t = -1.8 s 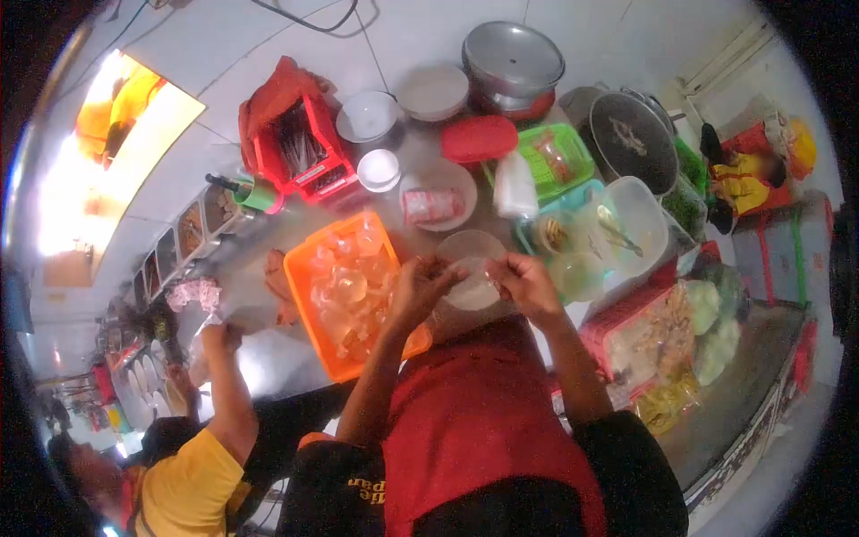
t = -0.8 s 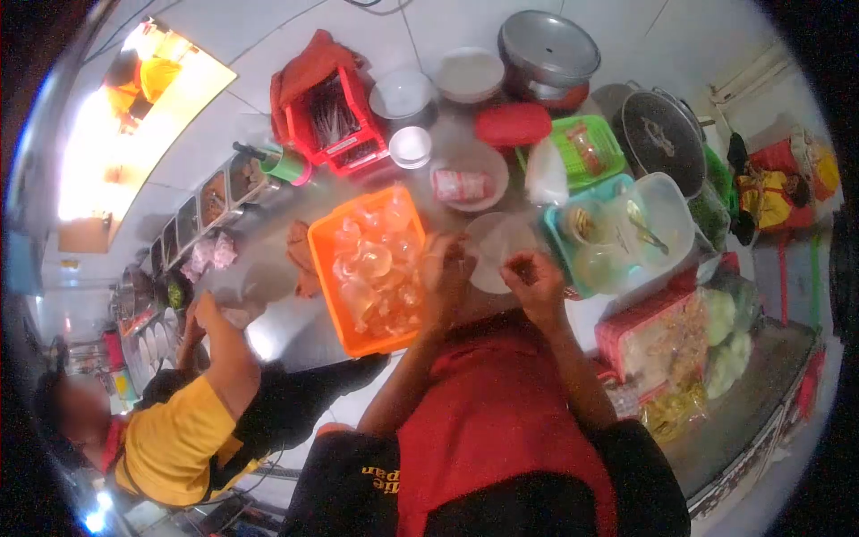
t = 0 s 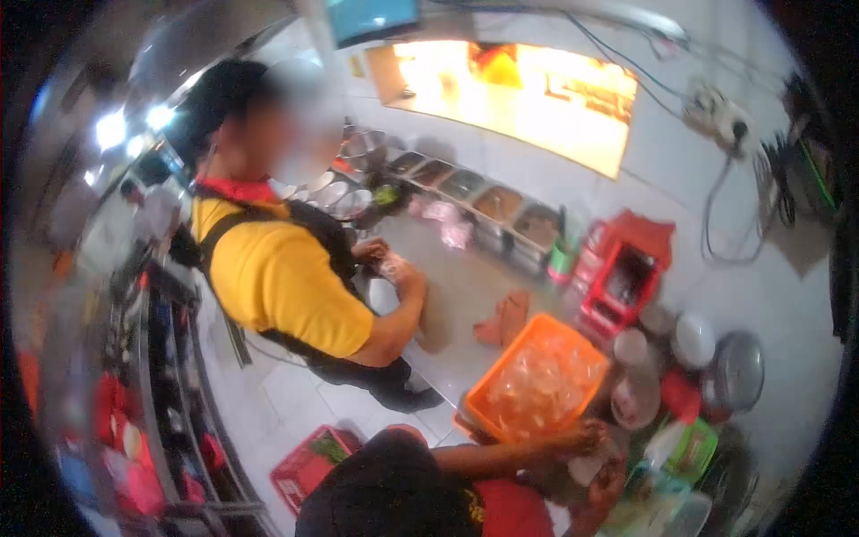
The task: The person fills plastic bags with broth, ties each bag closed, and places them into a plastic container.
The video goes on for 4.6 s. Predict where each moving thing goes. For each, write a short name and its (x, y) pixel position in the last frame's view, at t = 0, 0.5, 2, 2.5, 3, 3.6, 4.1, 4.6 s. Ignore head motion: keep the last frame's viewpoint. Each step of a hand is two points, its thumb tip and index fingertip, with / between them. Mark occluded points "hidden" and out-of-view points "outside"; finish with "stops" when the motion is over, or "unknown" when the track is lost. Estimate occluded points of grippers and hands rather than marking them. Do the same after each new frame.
clear plastic measuring jug: (651, 509) (651, 509) (651, 509) (641, 519) (717, 536) (704, 498) (718, 491) (702, 523)
small clear plastic bag: (603, 450) (598, 428) (600, 455) (617, 440) (615, 445) (617, 448) (610, 448) (614, 442)
left hand: (587, 424)/(604, 424) (590, 418)/(603, 406) (589, 468)/(605, 442) (609, 437)/(612, 432) (608, 438)/(610, 434) (610, 449)/(616, 445) (604, 448)/(603, 447) (608, 436)/(610, 434)
right hand: (621, 464)/(616, 457) (614, 436)/(616, 429) (609, 467)/(616, 459) outside outside (701, 508)/(704, 503) (710, 506)/(712, 506) outside

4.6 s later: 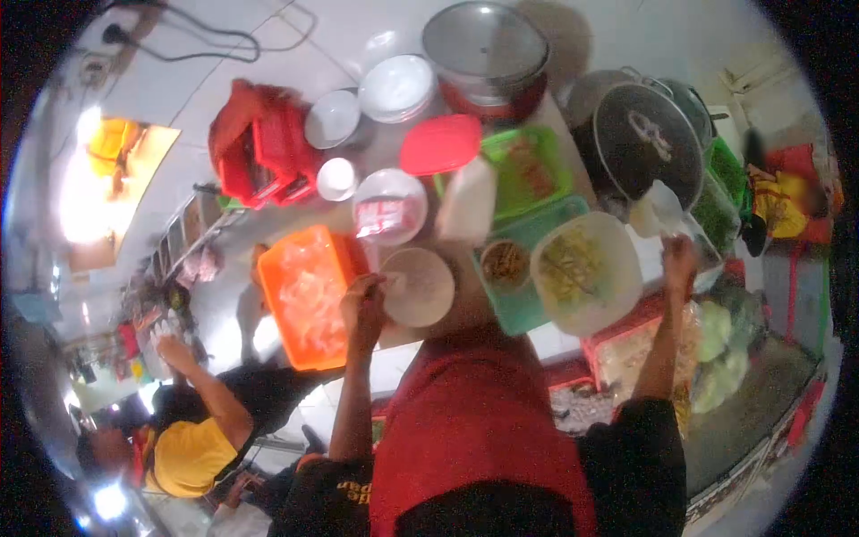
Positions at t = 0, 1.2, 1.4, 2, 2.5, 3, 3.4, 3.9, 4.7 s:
clear plastic measuring jug: (656, 212) (412, 323) (407, 326) (406, 322) (401, 322) (400, 323) (402, 319) (402, 320) (493, 325)
small clear plastic bag: (393, 282) (397, 308) (399, 307) (395, 309) (397, 309) (400, 309) (398, 310) (400, 309) (403, 290)
left hand: (377, 289)/(379, 284) (406, 334)/(402, 295) (408, 332)/(406, 294) (405, 333)/(400, 299) (393, 313)/(399, 287) (393, 311)/(401, 287) (393, 313)/(400, 288) (393, 310)/(403, 286) (391, 295)/(398, 275)
right hand: (666, 239)/(672, 236) (446, 349)/(453, 324) (443, 350)/(443, 324) (436, 346)/(438, 325) (426, 341)/(429, 319) (421, 336)/(425, 321) (420, 333)/(427, 320) (422, 333)/(424, 315) (519, 354)/(528, 346)

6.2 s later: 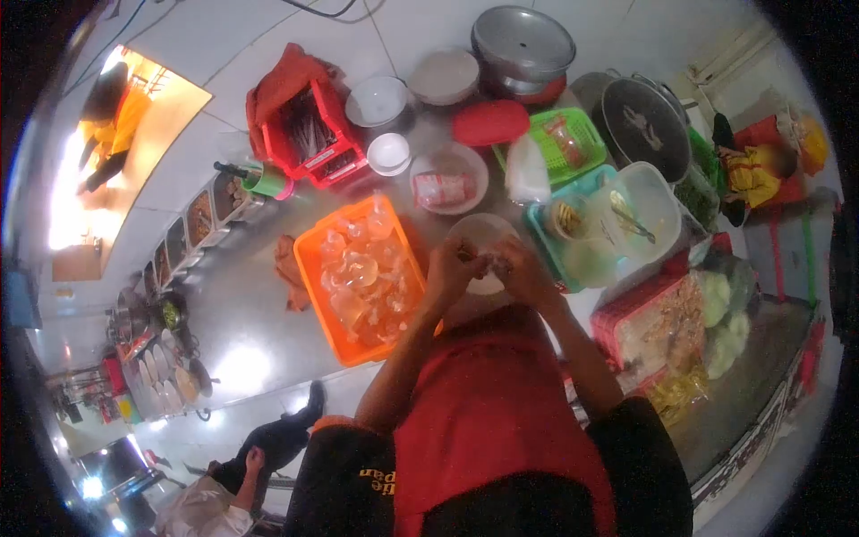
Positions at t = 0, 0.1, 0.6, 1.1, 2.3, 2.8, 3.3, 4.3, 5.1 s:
small clear plastic bag: (486, 262) (480, 261) (496, 248) (491, 253) (398, 291) (379, 307) (369, 301) (362, 316) (378, 318)
left hand: (484, 258)/(476, 255) (481, 253)/(474, 246) (510, 256)/(508, 239) (495, 254)/(496, 245) (380, 293)/(380, 275) (354, 314)/(351, 304) (345, 304)/(342, 304) (346, 319)/(350, 313) (363, 323)/(364, 312)
right hand: (491, 263)/(493, 252) (494, 260)/(492, 248) (517, 242)/(509, 236) (508, 252)/(502, 246) (402, 271)/(395, 272) (362, 306)/(361, 309) (359, 308)/(352, 300) (351, 322)/(356, 314) (362, 321)/(364, 319)

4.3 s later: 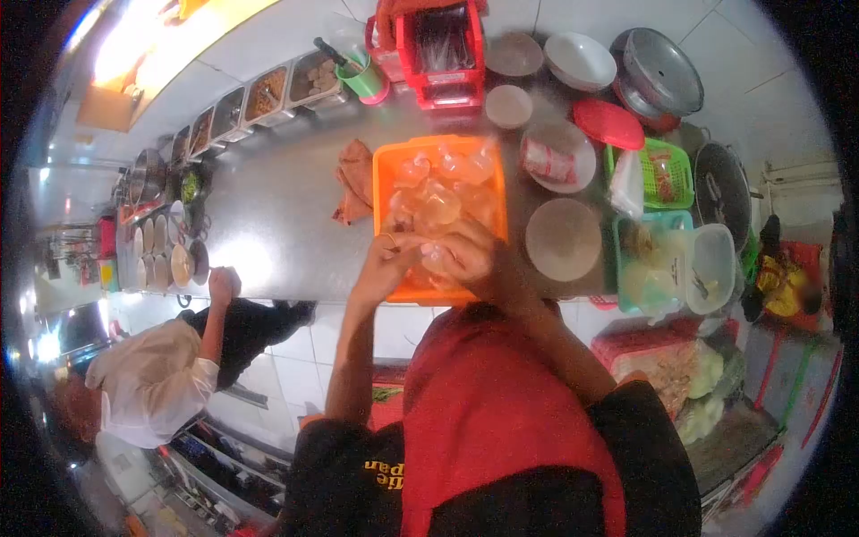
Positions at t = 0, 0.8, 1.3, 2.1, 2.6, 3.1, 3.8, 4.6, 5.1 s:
small clear plastic bag: (429, 254) (443, 261) (440, 253) (431, 214) (440, 202) (440, 202) (440, 202) (440, 202) hidden
red-and-white pack of plastic bags: (549, 162) (549, 162) (549, 162) (549, 162) (550, 158) (579, 223) (568, 230) (559, 147) (548, 151)
small clear plastic bag: hidden hidden hidden hidden hidden hidden hidden (620, 229) (579, 203)
left hand: (428, 250)/(433, 246) (437, 261)/(443, 251) (444, 262)/(444, 256) (367, 260)/(371, 253) (470, 228)/(466, 215) (579, 216)/(585, 179) (584, 247)/(588, 205) (630, 192)/(632, 178) (473, 195)/(463, 205)
right hand: (440, 256)/(448, 249) (446, 259)/(451, 258) (453, 260)/(457, 251) (434, 211)/(441, 205) (576, 163)/(578, 155) (589, 226)/(589, 217) (582, 225)/(579, 219) (673, 230)/(667, 230) (609, 172)/(618, 185)

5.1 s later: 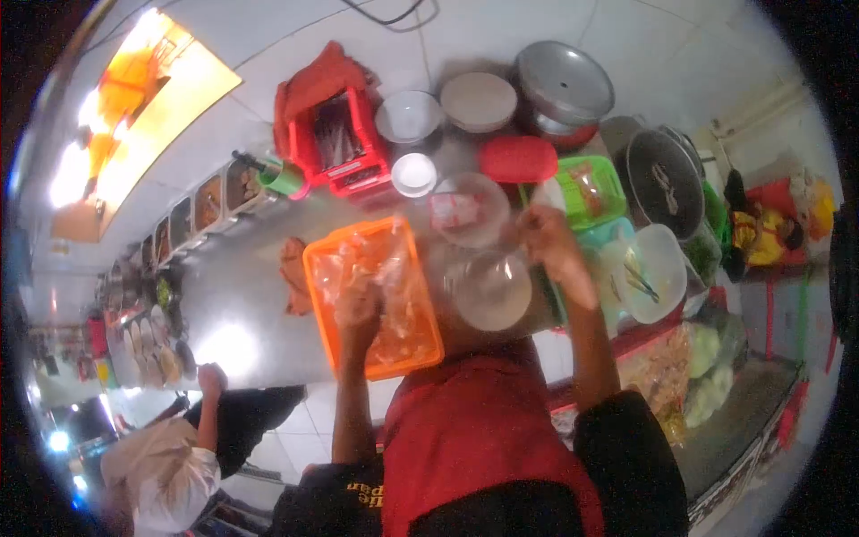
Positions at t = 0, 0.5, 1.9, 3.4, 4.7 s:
clear plastic measuring jug: (605, 302) (605, 302) (605, 302) (605, 302) (607, 338)
small clear plastic bag: (387, 275) (412, 295) (464, 298) (481, 304) (494, 288)
small clear plastic bag: (494, 255) (494, 177) stops
left hand: (382, 283)/(377, 292) (405, 303)/(399, 311) (448, 295)/(454, 295) (464, 304)/(461, 302) (478, 285)/(481, 274)
right hand: (502, 226)/(518, 234) (439, 266)/(436, 258) (485, 303)/(489, 302) (495, 320)/(497, 314) (640, 370)/(647, 356)

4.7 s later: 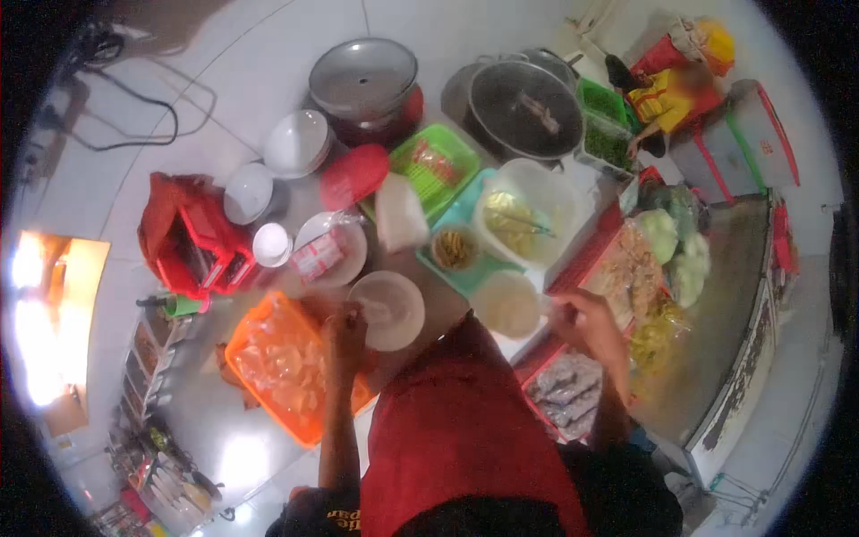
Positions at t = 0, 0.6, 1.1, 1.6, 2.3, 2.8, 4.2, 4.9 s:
clear plastic measuring jug: (509, 303) (541, 120) (515, 142) (536, 128) (613, 180) (445, 308) (418, 324) (433, 309)
small clear plastic bag: (374, 313) (373, 311) (380, 314) (375, 307) (372, 312) (384, 320) (389, 331) (390, 321)
left hand: (358, 318)/(356, 307) (367, 319)/(366, 323) (383, 326)/(380, 322) (374, 330)/(373, 323) (359, 328)/(363, 315) (374, 324)/(375, 313) (384, 336)/(387, 311) (380, 331)/(380, 305)
right hand: (557, 321)/(557, 304) (577, 124)/(572, 113) (519, 140)/(515, 132) (560, 139)/(562, 137) (644, 223)/(646, 211) (487, 332)/(490, 313) (462, 339)/(457, 323) (479, 332)/(481, 312)

